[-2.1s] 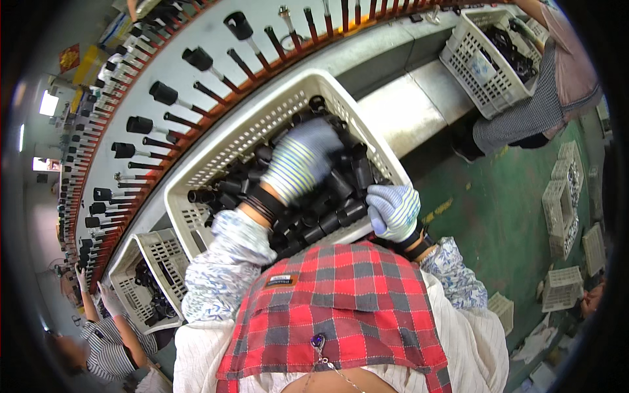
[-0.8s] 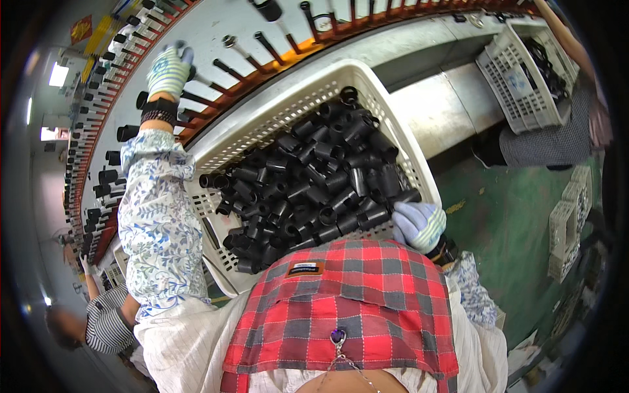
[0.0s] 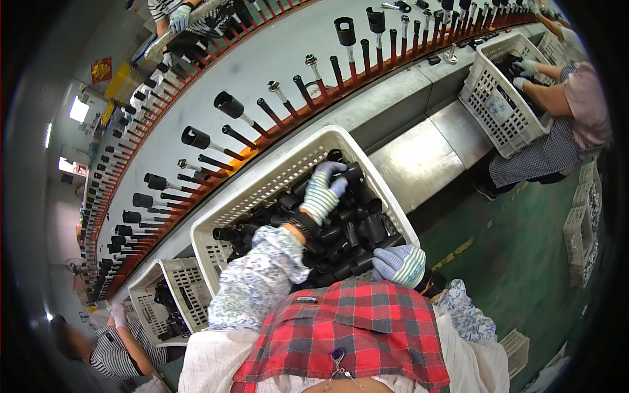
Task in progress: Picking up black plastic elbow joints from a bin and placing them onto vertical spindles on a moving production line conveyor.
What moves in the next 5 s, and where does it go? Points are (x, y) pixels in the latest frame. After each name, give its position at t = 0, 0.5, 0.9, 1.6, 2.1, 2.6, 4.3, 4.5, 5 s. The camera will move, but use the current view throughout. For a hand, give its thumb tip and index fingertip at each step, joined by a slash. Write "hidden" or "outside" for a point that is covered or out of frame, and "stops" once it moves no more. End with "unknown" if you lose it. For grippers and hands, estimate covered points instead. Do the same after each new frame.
black plastic elbow joint: hidden hidden (273, 203) (161, 179) (131, 241) (131, 241) hidden hidden hidden
black plastic elbow joint: hidden hidden hidden hidden hidden (240, 227) (136, 224) stops
black plastic elbow joint: hidden hidden hidden hidden hidden hidden (245, 234) (201, 225) (180, 151)
left hand: (343, 183)/(343, 170) (317, 191)/(323, 172) (297, 218)/(298, 195) (175, 159)/(168, 162) (258, 226)/(255, 215) (259, 243)/(256, 229) (276, 214)/(267, 214) (253, 185)/(251, 184) (207, 127)/(205, 130)
right hand: (376, 274)/(379, 264) (388, 276)/(380, 266) (386, 273)/(382, 262) (385, 277)/(392, 255) (390, 265)/(388, 255) (382, 271)/(386, 257) (384, 274)/(386, 259) (386, 274)/(389, 258) (387, 275)/(393, 258)

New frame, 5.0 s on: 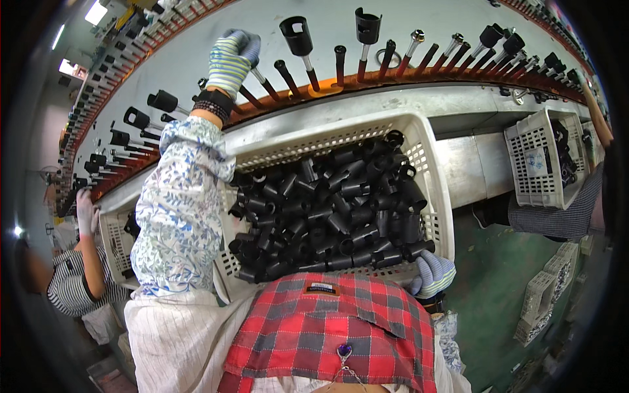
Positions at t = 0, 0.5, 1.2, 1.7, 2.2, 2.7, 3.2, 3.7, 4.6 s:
black plastic elbow joint: (244, 44) (163, 113) (163, 113) (163, 113) hidden hidden hidden hidden hidden
black plastic elbow joint: hidden hidden (262, 31) (203, 66) (143, 120) (143, 120) (143, 120) (143, 120) hidden
black plastic elbow joint: hidden hidden hidden hidden (323, 202) (302, 35) (232, 48) (172, 119) (172, 119)
left hand: (257, 42)/(252, 45) (300, 166)/(309, 156) (275, 41)/(264, 33) (219, 59)/(204, 58) (313, 198)/(317, 173) (294, 40)/(291, 38) (245, 45)/(228, 43) (359, 183)/(362, 158) (278, 37)/(264, 27)

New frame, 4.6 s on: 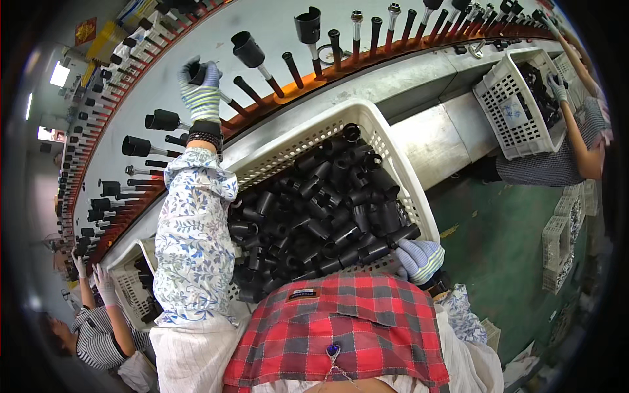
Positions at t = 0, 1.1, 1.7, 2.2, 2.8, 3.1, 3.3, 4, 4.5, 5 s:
black plastic elbow joint: (200, 73) (127, 158) (127, 158) hidden hidden hidden hidden hidden hidden hidden
black plastic elbow joint: hidden (311, 217) (153, 91) (144, 154) (98, 210) (98, 210) (98, 210) (98, 210) hidden hidden
black plastic elbow joint: hidden hidden hidden hidden (272, 188) (249, 115) (220, 56) (171, 102) (171, 102) hidden
left hand: (215, 65)/(200, 59) (315, 220)/(316, 198) (211, 76)/(203, 73) (177, 108)/(153, 104) (281, 196)/(272, 180) (272, 120)/(261, 104) (231, 56)/(218, 53) (228, 142)/(217, 132) (287, 211)/(274, 187) (200, 86)/(190, 85)
right hand: (398, 267)/(400, 253) (397, 258)/(400, 244) (401, 260)/(401, 244) (401, 256)/(405, 239) (397, 256)/(402, 244) (397, 256)/(402, 241) (396, 258)/(400, 242) (403, 252)/(405, 238) (396, 253)/(399, 241) (396, 258)/(400, 241)

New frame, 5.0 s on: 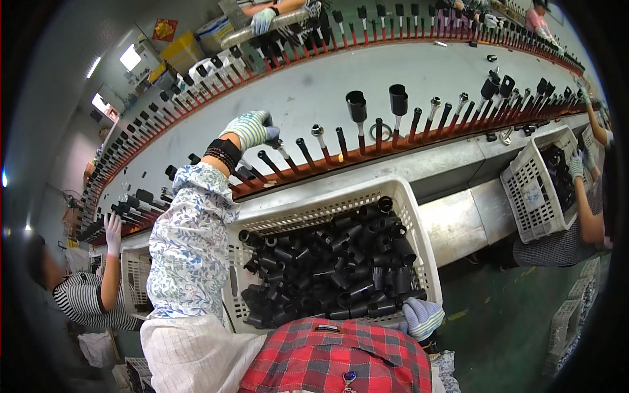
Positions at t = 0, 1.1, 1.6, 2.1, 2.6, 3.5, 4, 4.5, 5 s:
black plastic elbow joint: (267, 124) (174, 187) (174, 187) (174, 187) (174, 187) hidden hidden hidden hidden
black plastic elbow joint: hidden hidden (271, 222) (225, 161) (167, 215) (167, 215) (167, 215) hidden hidden
black plastic elbow joint: hidden hidden hidden hidden hidden (261, 241) (256, 147) (206, 183) (206, 183)
left hand: (275, 134)/(266, 130) (282, 247)/(279, 241) (299, 222)/(297, 203) (264, 148)/(252, 147) (288, 226)/(281, 210) (296, 225)/(293, 195) (269, 142)/(257, 137) (324, 270)/(325, 257) (331, 253)/(323, 234)
right hand: (399, 323)/(407, 308) (402, 318)/(408, 310) (407, 318)/(414, 308) (409, 316)/(412, 303) (402, 319)/(409, 311) (410, 287)/(413, 278) (428, 290)/(427, 283) (421, 282)/(419, 276) (425, 284)/(425, 277)

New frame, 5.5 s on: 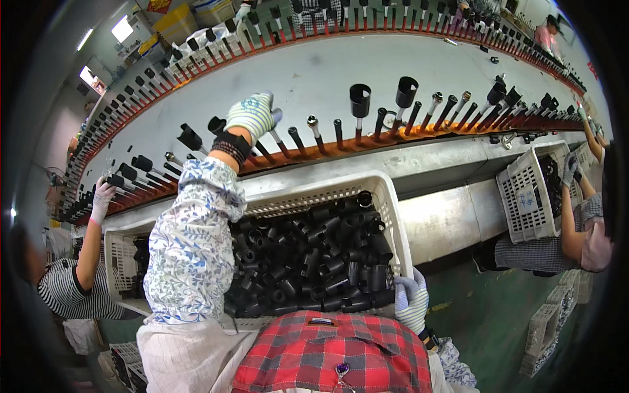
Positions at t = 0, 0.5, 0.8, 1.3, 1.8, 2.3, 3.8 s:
black plastic elbow joint: (267, 106) (139, 236) (139, 236) (139, 236) (139, 236) hidden hidden
black plastic elbow joint: hidden hidden hidden (322, 257) (266, 113) (220, 128) hidden
left hand: (280, 113)/(267, 108) (245, 179)/(229, 165) (330, 299)/(340, 270) (329, 268)/(327, 250) (277, 114)/(269, 110) (232, 132)/(203, 117) (266, 115)/(259, 115)
right hand: (399, 290)/(399, 282) (393, 300)/(399, 293) (366, 323)/(370, 313) (369, 321)/(374, 312) (378, 318)/(378, 306) (377, 312)/(379, 297) (389, 310)/(386, 300)

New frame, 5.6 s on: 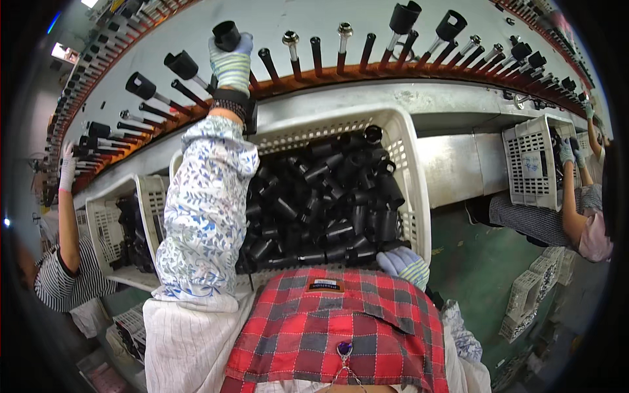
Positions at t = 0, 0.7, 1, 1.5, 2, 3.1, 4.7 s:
black plastic elbow joint: (226, 35) (121, 114) (121, 114) (121, 114) hidden hidden hidden
black plastic elbow joint: hidden (294, 190) (189, 50) (163, 65) (132, 91) hidden hidden
left hand: (253, 32)/(239, 34) (292, 198)/(297, 181) (207, 55)/(196, 52) (170, 62)/(159, 57) (298, 189)/(285, 166) (186, 48)/(170, 52) (197, 50)/(186, 48)

